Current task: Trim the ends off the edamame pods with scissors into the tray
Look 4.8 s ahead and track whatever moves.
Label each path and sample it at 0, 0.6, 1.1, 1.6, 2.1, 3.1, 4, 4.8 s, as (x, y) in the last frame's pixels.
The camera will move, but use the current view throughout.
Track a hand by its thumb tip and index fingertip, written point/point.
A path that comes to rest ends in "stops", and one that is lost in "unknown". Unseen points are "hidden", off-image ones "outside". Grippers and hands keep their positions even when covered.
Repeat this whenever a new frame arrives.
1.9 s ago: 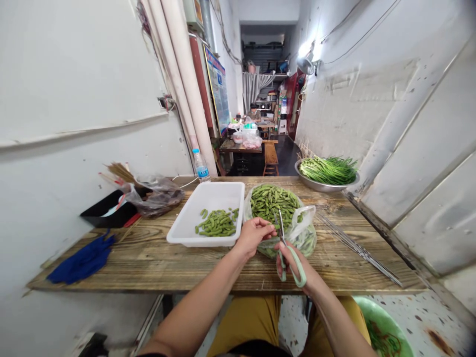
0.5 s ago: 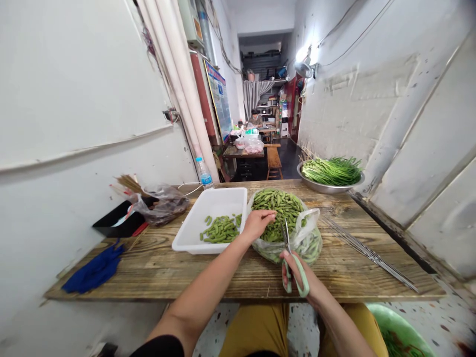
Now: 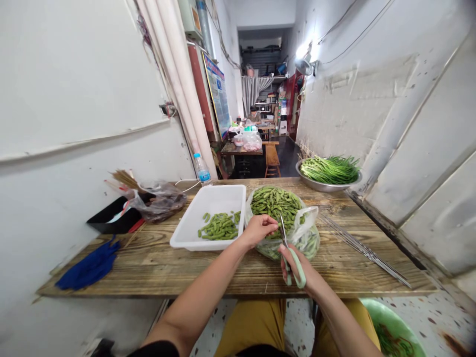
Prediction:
left hand: (280, 227)/(278, 226) (276, 221)/(274, 219) (275, 219)/(271, 222) (278, 222)/(270, 228) (280, 224)/(271, 230) (267, 211)/(267, 215) (274, 213)/(273, 212) (275, 224)/(277, 225)
right hand: (280, 244)/(281, 256) (287, 242)/(281, 250) (285, 242)/(279, 251) (283, 245)/(282, 255) (286, 240)/(280, 249) (290, 245)/(283, 254) (290, 248)/(284, 256) (285, 243)/(281, 252)

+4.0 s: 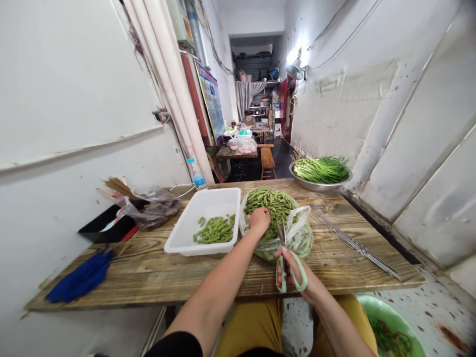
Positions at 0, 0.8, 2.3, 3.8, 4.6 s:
green edamame pod: hidden (269, 218) (267, 230) (270, 229) hidden
left hand: (268, 214)/(268, 213) (268, 224)/(271, 226) (269, 227)/(269, 230) (271, 226)/(266, 227) (251, 210)/(254, 209)

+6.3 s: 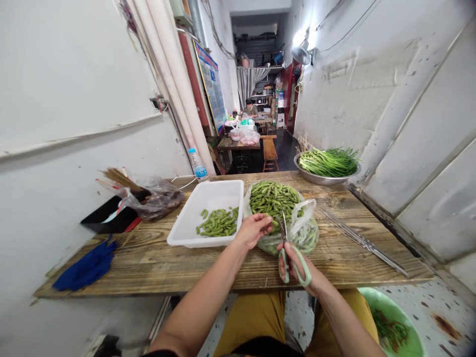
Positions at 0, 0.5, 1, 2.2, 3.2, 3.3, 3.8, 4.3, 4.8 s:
green edamame pod: hidden hidden hidden hidden (266, 219) (270, 222) (276, 225) hidden hidden
left hand: (274, 218)/(268, 218) (274, 220)/(267, 221) (260, 203)/(261, 204) (269, 209)/(270, 211) (272, 212)/(267, 216) (271, 213)/(264, 216) (274, 218)/(264, 223) (260, 207)/(260, 210) (272, 213)/(274, 214)

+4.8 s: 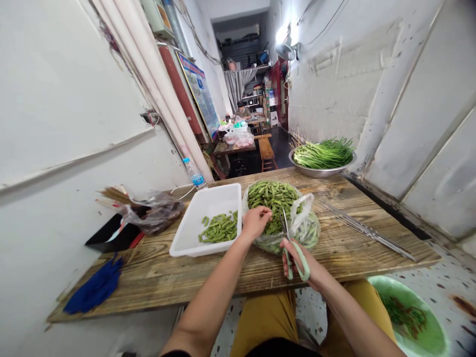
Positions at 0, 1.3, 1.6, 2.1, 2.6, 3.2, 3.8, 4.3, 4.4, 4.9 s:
green edamame pod: hidden hidden hidden hidden hidden (273, 217) (269, 220) (273, 226) (273, 227) hidden
left hand: (270, 212)/(272, 213) (274, 217)/(269, 220) (275, 220)/(270, 225) (240, 210)/(240, 205) (267, 201)/(269, 200) (272, 217)/(266, 217) (267, 218)/(261, 218) (273, 227)/(275, 234) (273, 228)/(275, 233) (242, 209)/(245, 208)

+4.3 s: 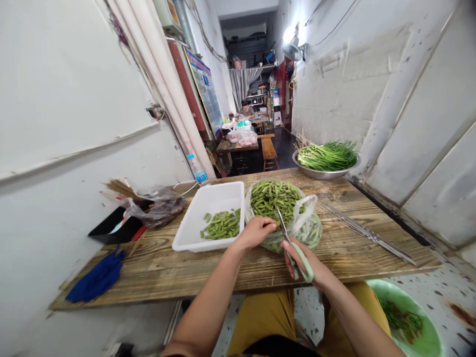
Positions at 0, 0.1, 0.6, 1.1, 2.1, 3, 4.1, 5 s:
left hand: (277, 226)/(278, 233) (276, 227)/(278, 232) (246, 207)/(248, 206) (279, 205)/(278, 204) (279, 217)/(277, 214) (274, 218)/(273, 221) (264, 214)/(265, 216) (274, 218)/(275, 215)

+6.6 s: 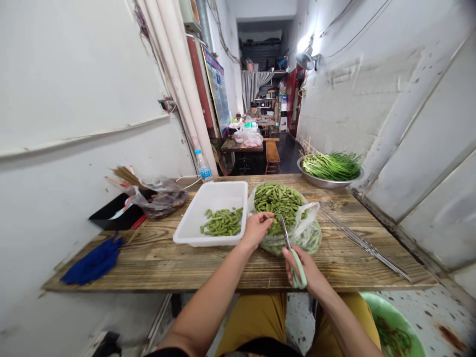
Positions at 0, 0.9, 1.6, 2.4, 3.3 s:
scissors with pale green handles: (290, 250) (290, 252) (293, 247) (297, 242) (291, 244)
left hand: (274, 220)/(275, 216) (277, 231)/(278, 233) (260, 205)/(264, 206) (281, 218)/(282, 221) (277, 213)/(272, 216)

